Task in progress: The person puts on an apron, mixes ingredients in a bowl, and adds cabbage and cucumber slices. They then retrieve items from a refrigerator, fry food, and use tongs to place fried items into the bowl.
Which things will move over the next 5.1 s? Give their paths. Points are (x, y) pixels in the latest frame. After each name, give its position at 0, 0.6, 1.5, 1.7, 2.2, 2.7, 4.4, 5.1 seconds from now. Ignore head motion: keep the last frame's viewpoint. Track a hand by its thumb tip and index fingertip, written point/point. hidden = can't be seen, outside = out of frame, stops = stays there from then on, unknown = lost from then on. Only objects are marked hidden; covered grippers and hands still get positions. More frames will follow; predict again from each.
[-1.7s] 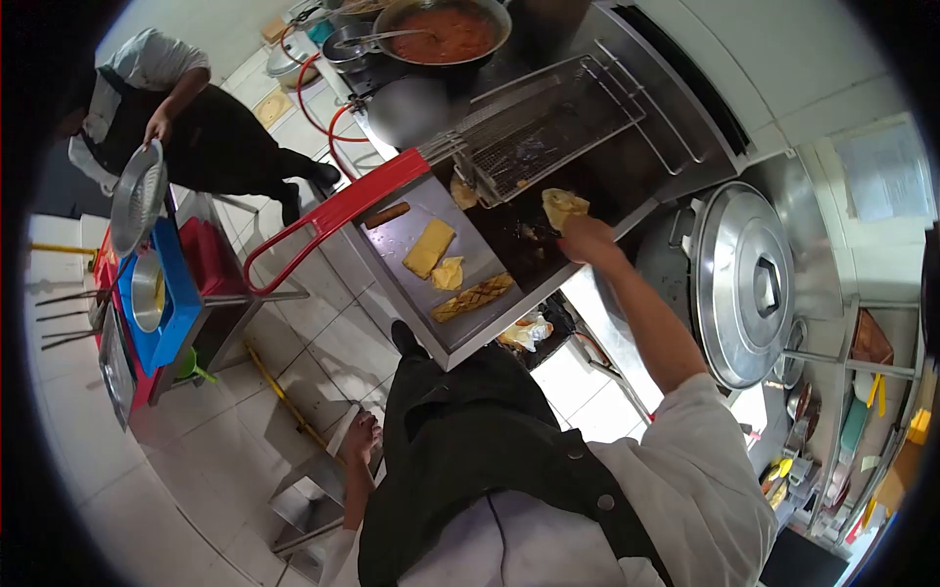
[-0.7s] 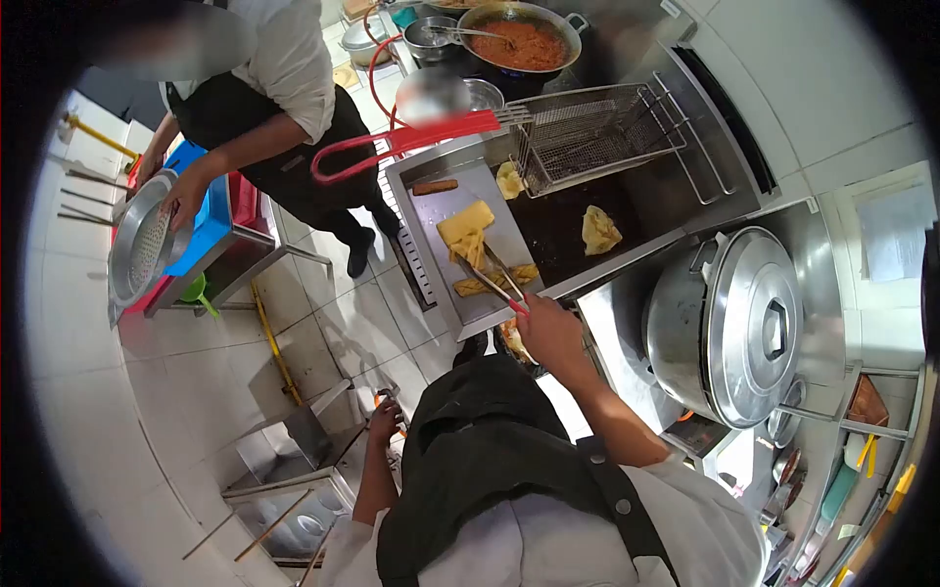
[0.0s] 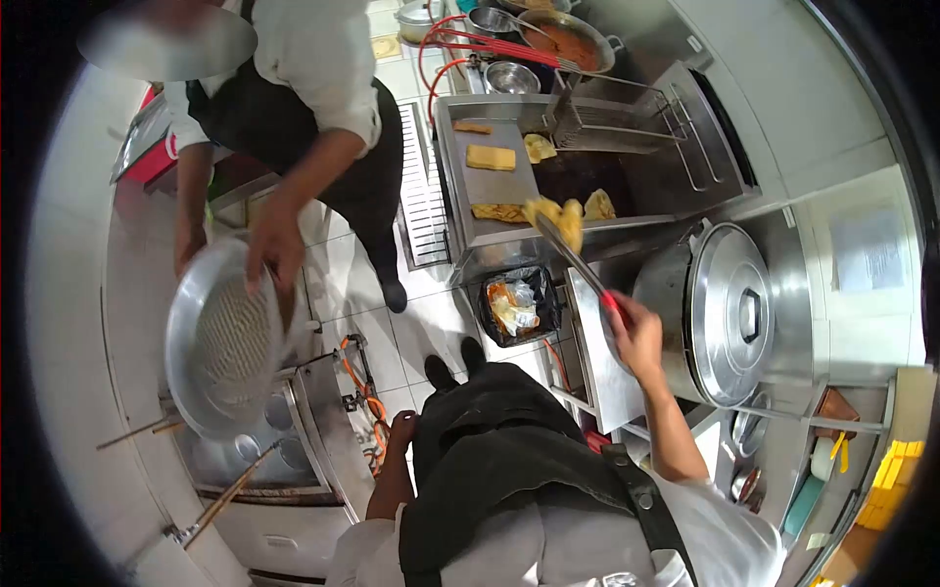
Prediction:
red-handled tongs: (582, 269) (583, 308) (659, 128) (659, 128) hidden hidden hidden hidden
small fried cabbage piece: (557, 220) (542, 310) hidden hidden hidden hidden hidden hidden
left hand: (417, 414)/(416, 412) (472, 446)/(475, 450) (505, 359)/(502, 362) (441, 394)/(445, 402) (330, 303)/(329, 297) (218, 266)/(220, 270) (597, 550)/(595, 546) outside
right hand: (614, 310)/(615, 296) (618, 320)/(617, 312) (555, 300)/(541, 279) (532, 369)/(522, 364) (347, 298)/(343, 303) (279, 267)/(276, 259) outside outside

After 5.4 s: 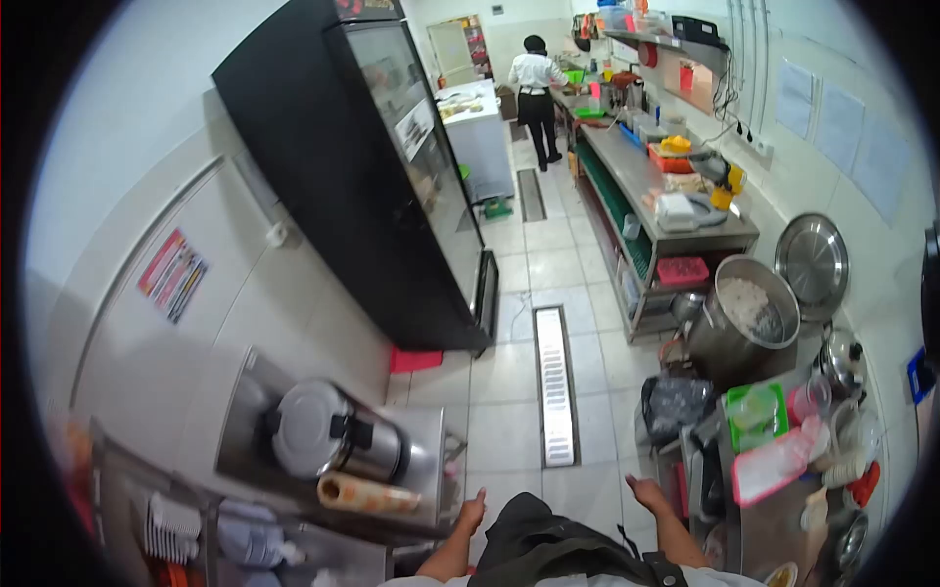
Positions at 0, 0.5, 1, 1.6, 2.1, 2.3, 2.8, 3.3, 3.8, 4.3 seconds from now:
glass refrigerator door: (426, 169) (414, 174) (403, 183) (506, 129) (492, 146) stops
left hand: (486, 490)/(484, 502) (433, 233)/(411, 239) (468, 215)/(456, 222) (453, 213)/(449, 213) (456, 221)/(454, 224) (499, 257)/(495, 265) (500, 266)/(500, 269) (515, 296)/(514, 296) (521, 298)/(519, 304) (500, 260)/(497, 268)
right hand: (627, 483)/(634, 493) (637, 368)/(633, 370) (564, 211)/(564, 216) (563, 149)/(558, 153) (581, 197)/(584, 194) (561, 244)/(561, 251) (511, 255)/(512, 257) (508, 278)/(506, 280) (538, 293)/(540, 296) (525, 227)/(525, 232)

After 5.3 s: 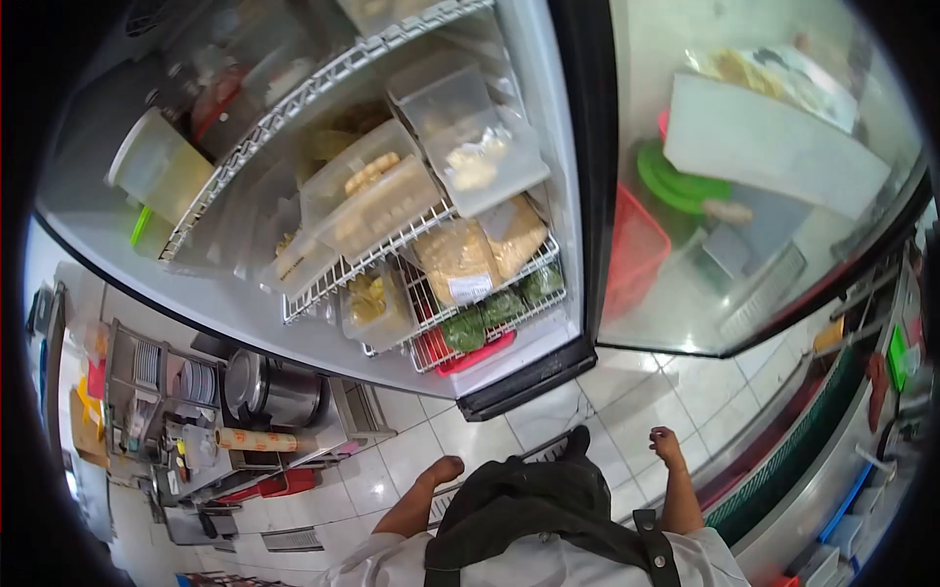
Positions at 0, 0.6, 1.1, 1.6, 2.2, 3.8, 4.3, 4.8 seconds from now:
left hand: (463, 467)/(461, 471) (477, 506)/(480, 498) (497, 558)/(492, 556) (544, 552)/(541, 543) (571, 454)/(574, 454) unknown
right hand: (651, 434)/(650, 432) (588, 553)/(586, 552) (508, 576)/(521, 573) (535, 574)/(536, 571) (644, 550)/(644, 548) unknown

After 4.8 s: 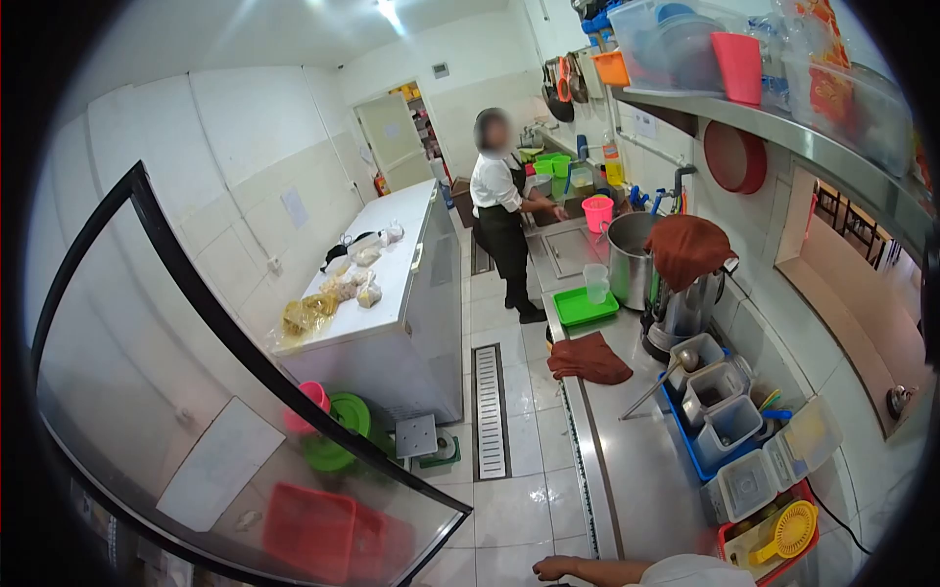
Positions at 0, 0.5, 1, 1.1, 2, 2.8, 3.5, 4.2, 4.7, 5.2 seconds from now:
glass refrigerator door: (206, 423) (206, 423) (206, 423) (206, 423) (204, 455) hidden hidden hidden hidden hidden
left hand: outside/(456, 584) outside/(451, 586) outside outside outside unknown
right hand: (541, 577)/(541, 574) (545, 571)/(538, 567) (542, 576)/(536, 572) (543, 575)/(539, 572) (370, 434)/(369, 437) outside unknown

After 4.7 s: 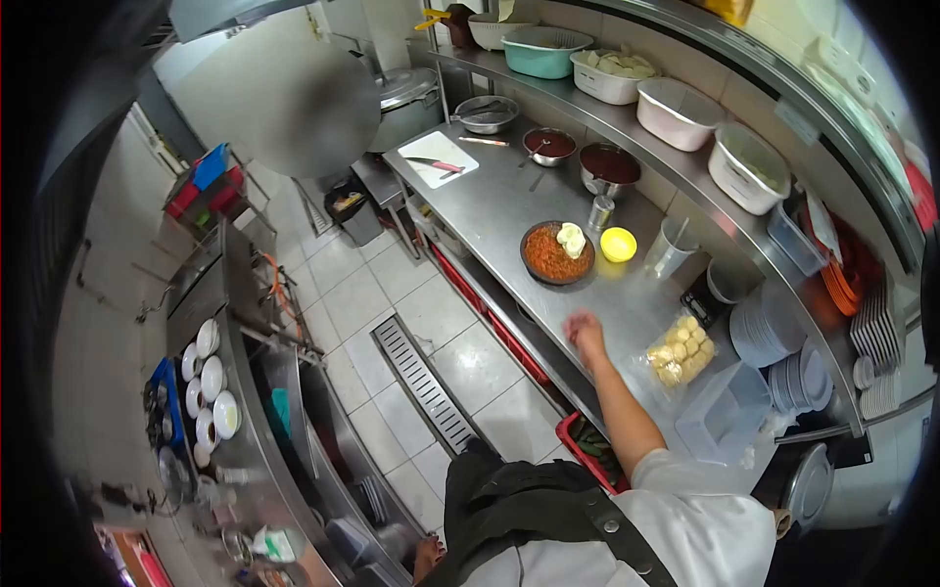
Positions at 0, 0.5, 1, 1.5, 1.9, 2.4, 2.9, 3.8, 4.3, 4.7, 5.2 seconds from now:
dark bowl of sambal with cucumber slices: (557, 252) (553, 248) (406, 183) (308, 167) (276, 159) (254, 158) (245, 162) (239, 163) (245, 158) stops
steel tongs: (482, 110) (482, 110) (482, 110) (483, 119) (440, 103) (295, 116) (280, 124) (279, 124) (282, 124) stops
left hand: (446, 541)/(444, 542) (363, 300)/(366, 309) (375, 162)/(394, 169) (280, 170)/(290, 165) (253, 161)/(261, 156) (235, 158)/(242, 157) (227, 166)/(234, 162) (224, 168)/(231, 164) (231, 162)/(237, 159) stops
right hand: (576, 320)/(571, 324) (584, 259)/(582, 257) (441, 178)/(438, 179) (478, 124)/(484, 126) (424, 121)/(431, 120) (303, 117)/(305, 118) (287, 119)/(286, 120) (280, 120)/(282, 121) (283, 121)/(286, 123) (292, 125)/(292, 124) (290, 128)/(293, 126)

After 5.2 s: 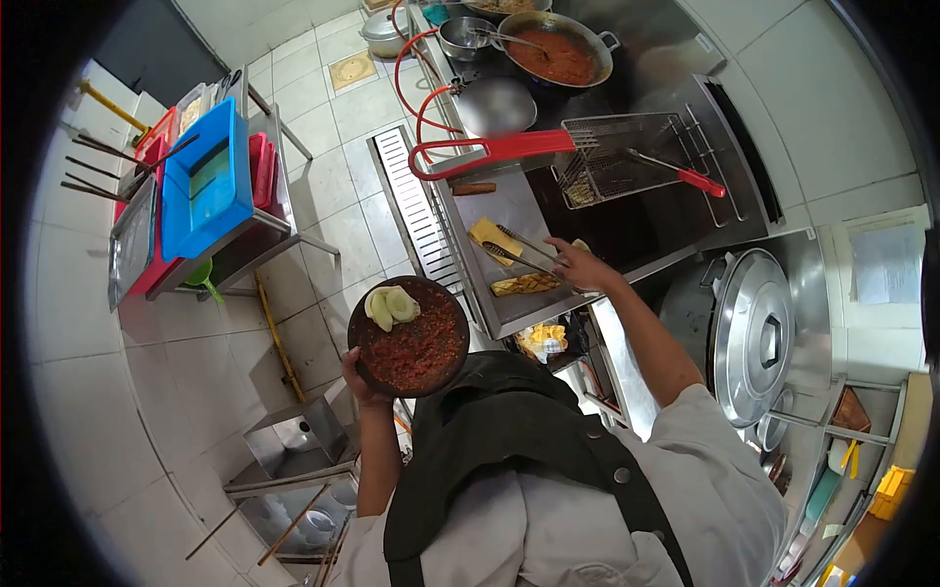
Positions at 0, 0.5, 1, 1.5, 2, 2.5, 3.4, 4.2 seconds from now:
dark bowl of sambal with cucumber slices: (408, 338) (416, 340) (416, 330) (414, 312) (406, 324) (402, 320) (413, 293) (425, 272)
steel tongs: (526, 252) (515, 257) (526, 255) (540, 265) (516, 261) (513, 261) (537, 271) (477, 312)
rectangular fried tofu slab: (495, 241) (494, 242) (496, 240) (491, 241) (491, 241) (490, 237) (498, 236) (417, 291)
left hand: (353, 348)/(371, 326) (362, 353)/(379, 328) (364, 339)/(383, 316) (364, 324)/(383, 299) (356, 338)/(372, 313) (353, 330)/(371, 306) (364, 301)/(383, 280) (376, 285)/(394, 260)
right hand: (552, 272)/(547, 243) (543, 289)/(532, 251) (549, 294)/(539, 252) (560, 280)/(549, 255) (530, 287)/(531, 260) (521, 299)/(526, 262) (556, 310)/(548, 271) (505, 347)/(500, 305)

